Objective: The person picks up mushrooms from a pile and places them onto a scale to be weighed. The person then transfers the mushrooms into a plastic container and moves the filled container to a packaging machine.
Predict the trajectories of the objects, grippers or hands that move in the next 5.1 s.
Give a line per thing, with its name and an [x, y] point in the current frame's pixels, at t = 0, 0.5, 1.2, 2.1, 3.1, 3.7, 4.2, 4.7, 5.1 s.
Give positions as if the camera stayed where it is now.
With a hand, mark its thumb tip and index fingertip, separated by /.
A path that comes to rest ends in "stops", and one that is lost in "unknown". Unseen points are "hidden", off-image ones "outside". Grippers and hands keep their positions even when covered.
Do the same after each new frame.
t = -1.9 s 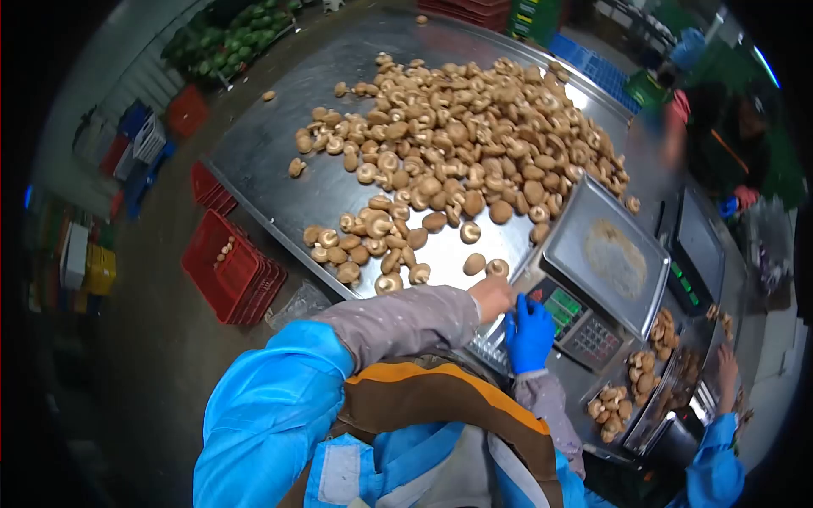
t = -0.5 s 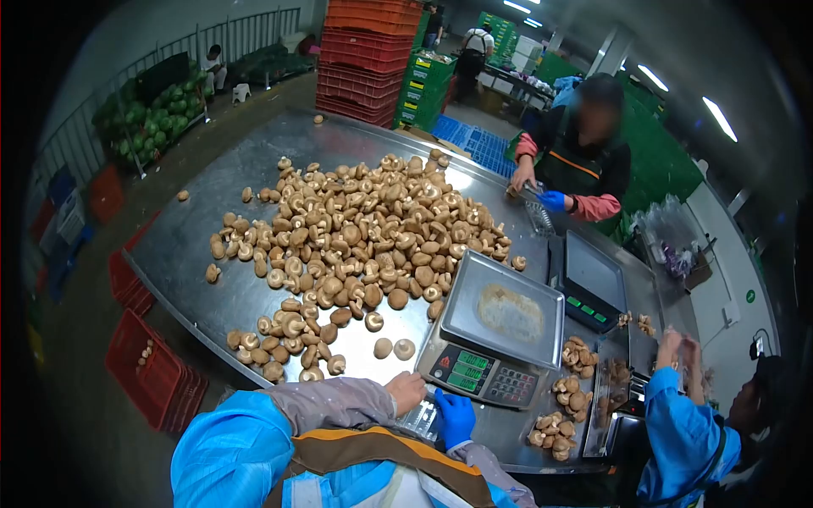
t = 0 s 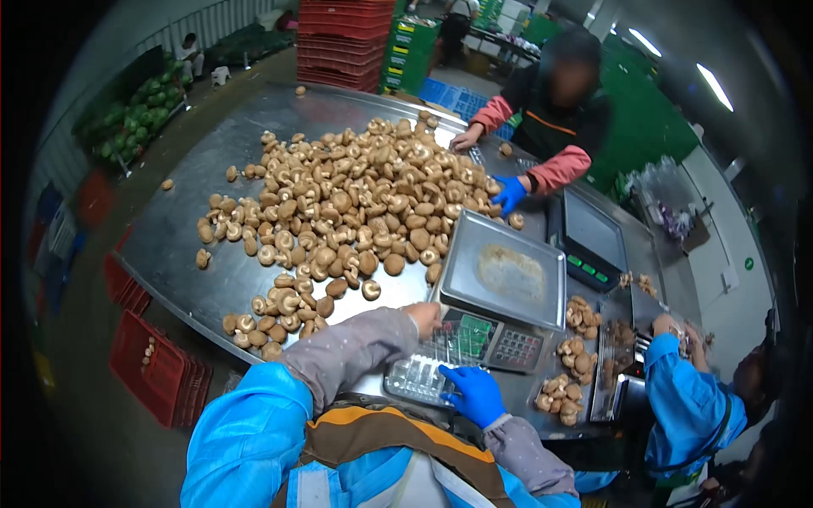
clear plastic tray: [445, 345] [440, 359] [439, 360] [195, 280] [308, 313] [320, 305] [409, 277] [507, 280] [505, 285]
bunch of brown mushrooms: [277, 317] [277, 317] [277, 317] [290, 310] [330, 315] [338, 290] [419, 268] [508, 280] [506, 285]
left hand: [439, 326]/[433, 322] [449, 338]/[446, 333] [432, 345]/[438, 330] [190, 296]/[185, 274] [300, 303]/[305, 291] [322, 313]/[328, 290] [411, 301]/[410, 257] [492, 275]/[485, 239] [485, 241]/[477, 232]
right hand: [445, 392]/[444, 371] [468, 376]/[467, 371] [479, 374]/[485, 366] [234, 344]/[224, 330] [325, 330]/[336, 293] [347, 305]/[357, 264] [438, 303]/[444, 275] [526, 304]/[529, 280] [546, 280]/[552, 257]

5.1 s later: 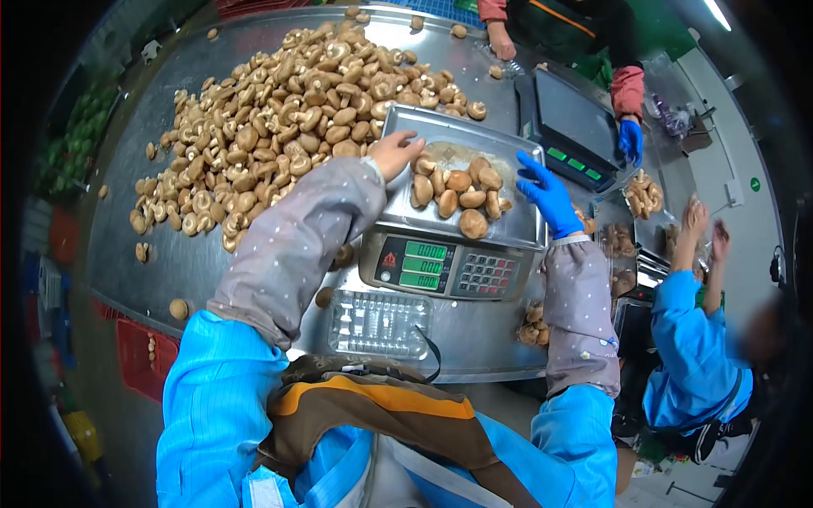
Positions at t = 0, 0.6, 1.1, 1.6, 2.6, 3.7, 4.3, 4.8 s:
brown mushroom: [481, 170] [491, 165] [504, 168] [504, 151] hidden hidden hidden hidden
large brown mushroom: hidden hidden hidden hidden [457, 210] [457, 210] [439, 182] [445, 188]
left hand: [422, 142]/[414, 132] [429, 156]/[436, 142] [446, 211]/[442, 168] [454, 230]/[443, 166] [357, 169]/[357, 160] [260, 317]/[254, 298] [256, 318]/[246, 293] [329, 238]/[322, 205]
right hand: [515, 186]/[523, 154] [488, 167]/[494, 148] [495, 170]/[510, 134] [498, 155]/[504, 135] [548, 207]/[544, 187] [339, 316]/[330, 297] [406, 204]/[424, 162] [512, 186]/[518, 173]

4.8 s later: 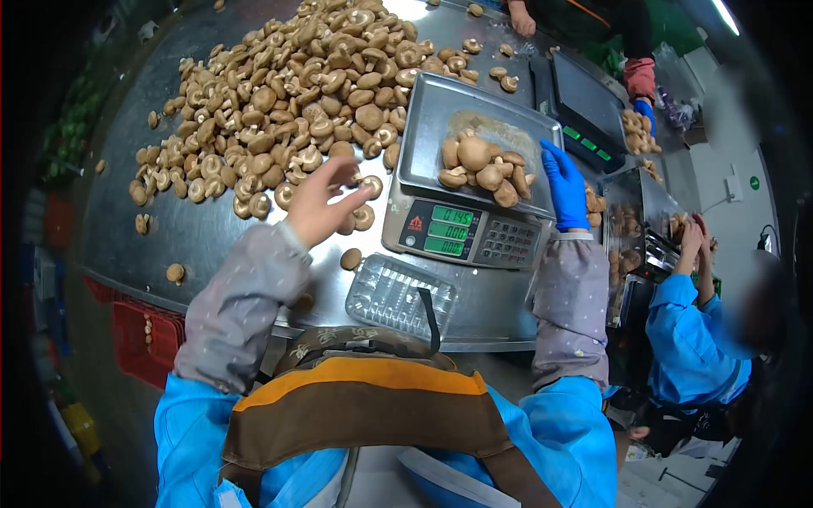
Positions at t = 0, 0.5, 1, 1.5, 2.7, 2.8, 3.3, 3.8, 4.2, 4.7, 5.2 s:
clear plastic tray: [486, 169] [496, 176] [591, 271] [581, 272] [585, 278] [585, 274] [587, 270] [585, 274] stops
bunch of brown mushrooms: [486, 169] [499, 175] [593, 270] [583, 272] [590, 280] [590, 276] [591, 272] [590, 274] stops
brown mushroom with pale underside: hidden hidden hidden hidden hidden hidden hidden [651, 309] [637, 331] [637, 331] [568, 328]
left hand: [366, 194]/[357, 161] [500, 152]/[462, 143] [606, 264]/[571, 235] [590, 264]/[555, 240] [586, 275]/[566, 236] [588, 279]/[579, 238] [584, 277]/[572, 236] [581, 278]/[564, 243] [571, 280]/[555, 248] stops
right hand: [541, 156]/[544, 144] [535, 186]/[552, 170] [614, 288]/[626, 273] [608, 285]/[610, 276] [585, 322]/[613, 309] [584, 314]/[610, 301] [609, 294]/[613, 286] [590, 302]/[611, 288] [591, 300]/[601, 288] [600, 300]/[615, 280] [539, 328]/[556, 314]

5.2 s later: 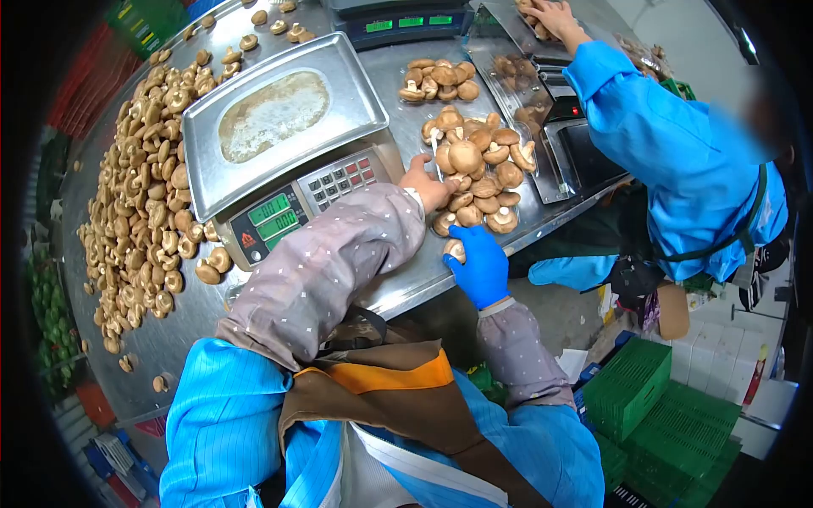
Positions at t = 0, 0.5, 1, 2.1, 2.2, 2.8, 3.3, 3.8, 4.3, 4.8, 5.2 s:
stack of clear plastic trays: hidden [264, 288] [264, 288] [264, 288] [264, 288] [202, 343] [212, 348] [229, 334] [222, 341] [249, 327] [252, 324]
brown mushroom with pale underside: hidden hidden [201, 351] [201, 351] [201, 351] [201, 351] [200, 356] [200, 311] [188, 319] stops
brown mushroom with pale underside: [453, 251] [457, 253] [456, 248] [447, 223] [445, 223] [445, 223] hidden hidden hidden hidden hidden
left hand: [455, 185]/[423, 160] [449, 212]/[453, 189] [453, 269]/[469, 257] [435, 269]/[447, 241] [398, 268]/[407, 246] [226, 326]/[224, 320] [197, 375]/[185, 367] [194, 329]/[172, 308] [192, 345]/[166, 323] [197, 360]/[180, 346] [197, 367]/[182, 355]
right hand: [445, 258]/[455, 231] [469, 223]/[486, 201] [484, 183]/[492, 162] [487, 218]/[508, 198] [487, 218]/[513, 196] [294, 330]/[281, 316] [277, 343]/[279, 339] [285, 343]/[288, 339] [272, 355]/[272, 344] [289, 343]/[289, 336] [287, 347]/[287, 339]

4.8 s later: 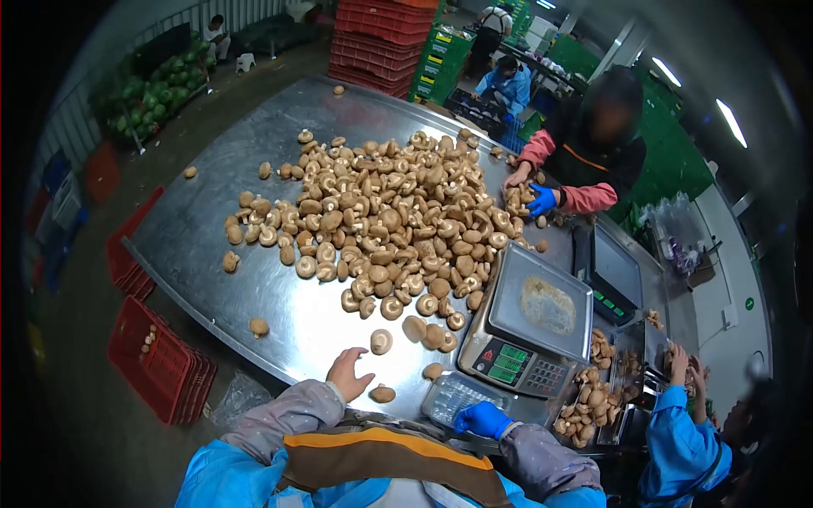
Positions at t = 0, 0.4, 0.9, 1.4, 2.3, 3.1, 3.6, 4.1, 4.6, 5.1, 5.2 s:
clear plastic tray: hidden hidden hidden [461, 396] [329, 364] [381, 272] [376, 309] [404, 323] [461, 320] [547, 314] [550, 316]
bunch of brown mushrooms: hidden hidden [375, 288] [375, 288] [375, 288] [385, 262] [379, 299] [409, 318] [466, 318] [552, 313] [555, 315]
left hand: [372, 376]/[366, 352] [361, 378]/[355, 357] [364, 377]/[360, 359] [363, 380]/[358, 364] [320, 349]/[308, 324] [377, 282]/[367, 261] [376, 314]/[372, 293] [399, 337]/[400, 313] [441, 317]/[431, 282] [539, 318]/[521, 280] [542, 320]/[522, 282]
right hand: [458, 428]/[458, 425] [455, 430]/[456, 425] [459, 426]/[455, 423] [462, 424]/[458, 423] [338, 357]/[335, 342] [442, 408]/[436, 403] [424, 391]/[420, 382] [419, 362]/[415, 349] [486, 356]/[478, 346] [564, 339]/[562, 321] [565, 336]/[562, 322]

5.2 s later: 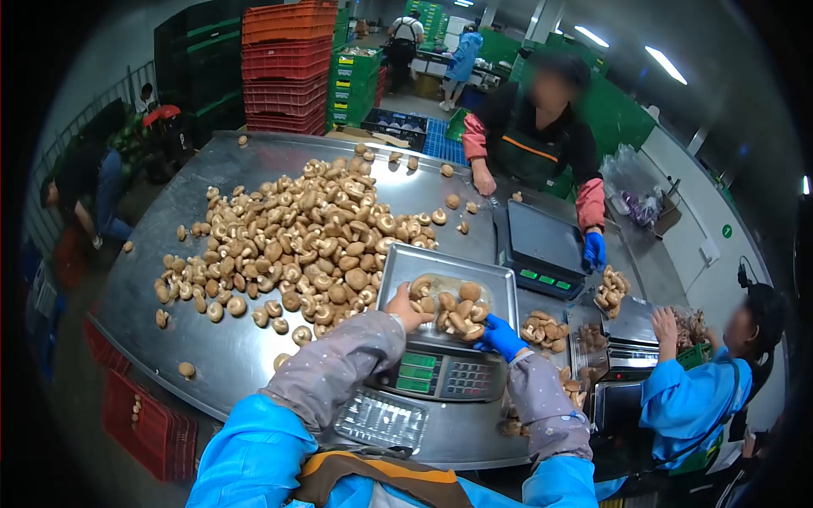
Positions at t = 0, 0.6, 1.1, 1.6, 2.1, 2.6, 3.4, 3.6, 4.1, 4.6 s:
left hand: [434, 319]/[406, 282] [416, 289]/[393, 272] [434, 294]/[419, 274] [447, 309]/[446, 288] [426, 301]/[410, 278] [413, 302]/[403, 291] [380, 409]/[383, 390] stops
right hand: [476, 330]/[472, 315] [505, 310]/[503, 293] [462, 296]/[472, 273] [459, 295]/[459, 289] [497, 309]/[500, 294] [498, 321]/[506, 307] [392, 411]/[397, 383] [397, 409]/[401, 387] [439, 284]/[472, 248] [430, 280]/[439, 255]

